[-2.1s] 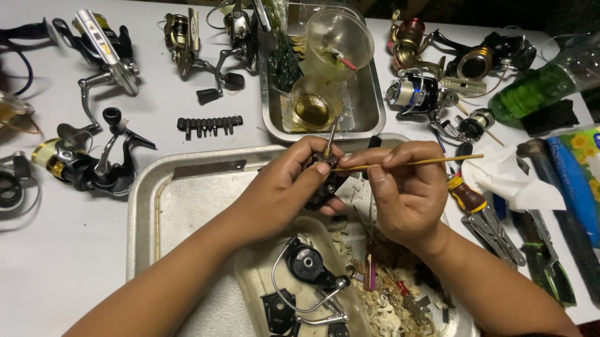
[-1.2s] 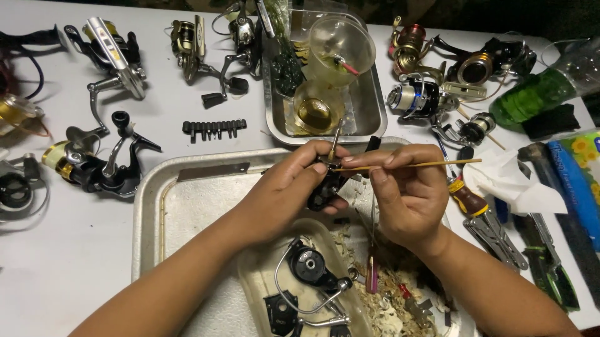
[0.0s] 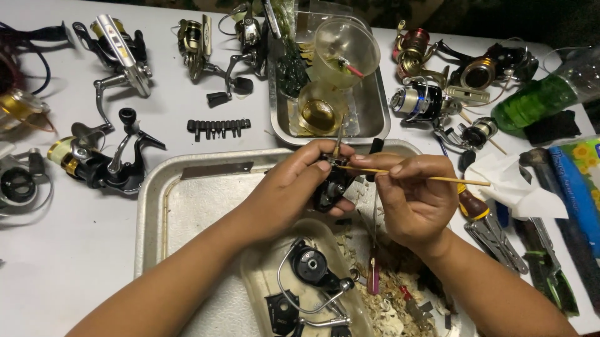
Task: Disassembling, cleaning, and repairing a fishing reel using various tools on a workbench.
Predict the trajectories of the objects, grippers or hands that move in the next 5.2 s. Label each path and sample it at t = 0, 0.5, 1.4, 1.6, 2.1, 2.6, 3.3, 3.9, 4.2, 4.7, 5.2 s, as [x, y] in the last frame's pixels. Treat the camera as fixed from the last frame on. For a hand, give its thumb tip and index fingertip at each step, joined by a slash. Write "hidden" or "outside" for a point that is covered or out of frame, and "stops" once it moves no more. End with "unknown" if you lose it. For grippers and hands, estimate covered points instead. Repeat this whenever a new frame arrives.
black fishing reel body with shaft: [333, 183] [333, 183] [335, 184] [335, 184] [331, 183] [331, 182] [316, 168] [313, 159] stops
thin wooden stick: [414, 175] [415, 178] [416, 177] [415, 178] [404, 170] [397, 171] [448, 174] [381, 230] [377, 232] stops
left hand: [329, 162]/[352, 157] [330, 162]/[352, 156] [335, 163]/[353, 162] [334, 164]/[353, 163] [327, 160]/[352, 158] [328, 160]/[351, 158] [309, 144]/[333, 138] [305, 138]/[328, 130] stops
right hand: [384, 176]/[402, 172] [382, 176]/[401, 175] [384, 176]/[400, 174] [382, 177]/[398, 174] [374, 172]/[392, 171] [369, 174]/[385, 171] [403, 183]/[429, 173] [344, 243]/[348, 239] [339, 242]/[339, 240] stops

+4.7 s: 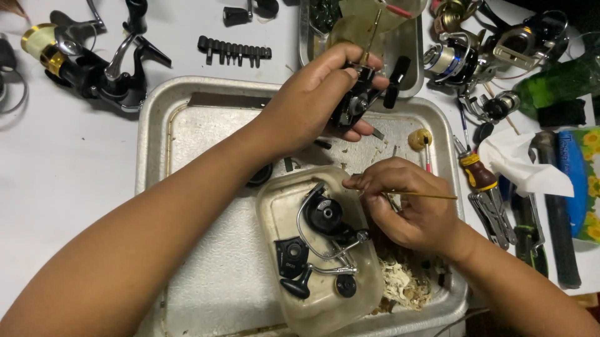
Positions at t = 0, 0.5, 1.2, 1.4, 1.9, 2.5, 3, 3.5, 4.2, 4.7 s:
black fishing reel body with shaft: [354, 98] [353, 97] [370, 102] [377, 101] [368, 99] [374, 98] [355, 89] [343, 77] [351, 87] [352, 97]
thin wooden stick: [401, 193] [399, 191] [394, 206] stops
long red-handled screwdriver: [422, 241] [422, 241] [422, 241] [422, 241] [422, 241] [422, 241] [513, 196] [494, 154] [500, 164] outside
left hand: [354, 70]/[378, 68] [352, 69]/[376, 68] [369, 100]/[394, 70] [382, 116]/[395, 73] [362, 116]/[389, 90] [394, 115]/[390, 98] [387, 103]/[381, 94] [376, 87]/[370, 78] [381, 102]/[374, 91] [378, 112]/[379, 96]
right hand: [370, 195]/[369, 191] [369, 193]/[367, 188] [389, 293]/[383, 216] [461, 243]/[476, 187] [451, 225]/[452, 208] [407, 256]/[409, 252] [496, 210]/[487, 187] [476, 165]/[472, 143] [502, 199]/[477, 190] outside

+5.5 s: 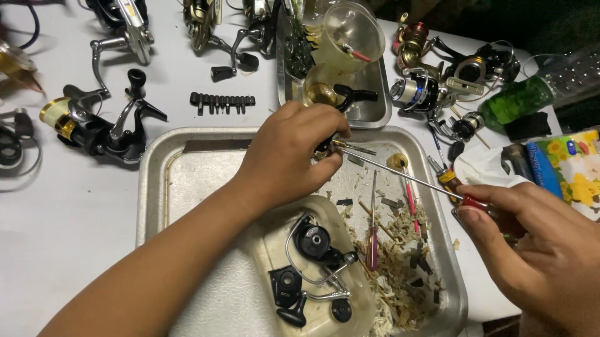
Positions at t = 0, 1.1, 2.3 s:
long red-handled screwdriver: [441, 190] [421, 203] [422, 199]
left hand: [335, 156]/[345, 135] [345, 139]/[339, 147] [341, 171]/[337, 159]
right hand: [463, 209]/[463, 188] [443, 217]/[409, 202] [449, 231]/[430, 193]

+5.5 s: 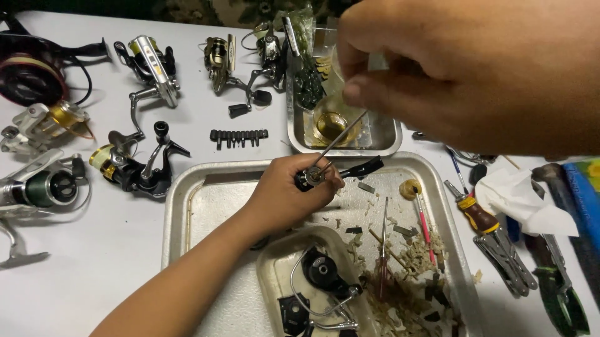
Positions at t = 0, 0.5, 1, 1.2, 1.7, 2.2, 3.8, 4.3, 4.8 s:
black fishing reel body with shaft: [313, 176] [317, 179] [317, 179] [317, 178] [316, 179] [316, 174] [314, 168] [296, 154] [256, 184]
long red-handled screwdriver: hidden hidden [371, 111] [384, 110] [385, 107] [374, 99] hidden hidden [369, 164]
left hand: [339, 181]/[335, 188] [345, 183]/[339, 190] [353, 190]/[339, 189] [352, 189]/[339, 189] [352, 188]/[337, 189] [351, 182]/[334, 184] [347, 177]/[334, 177] [333, 160]/[320, 159] [283, 184]/[269, 179]

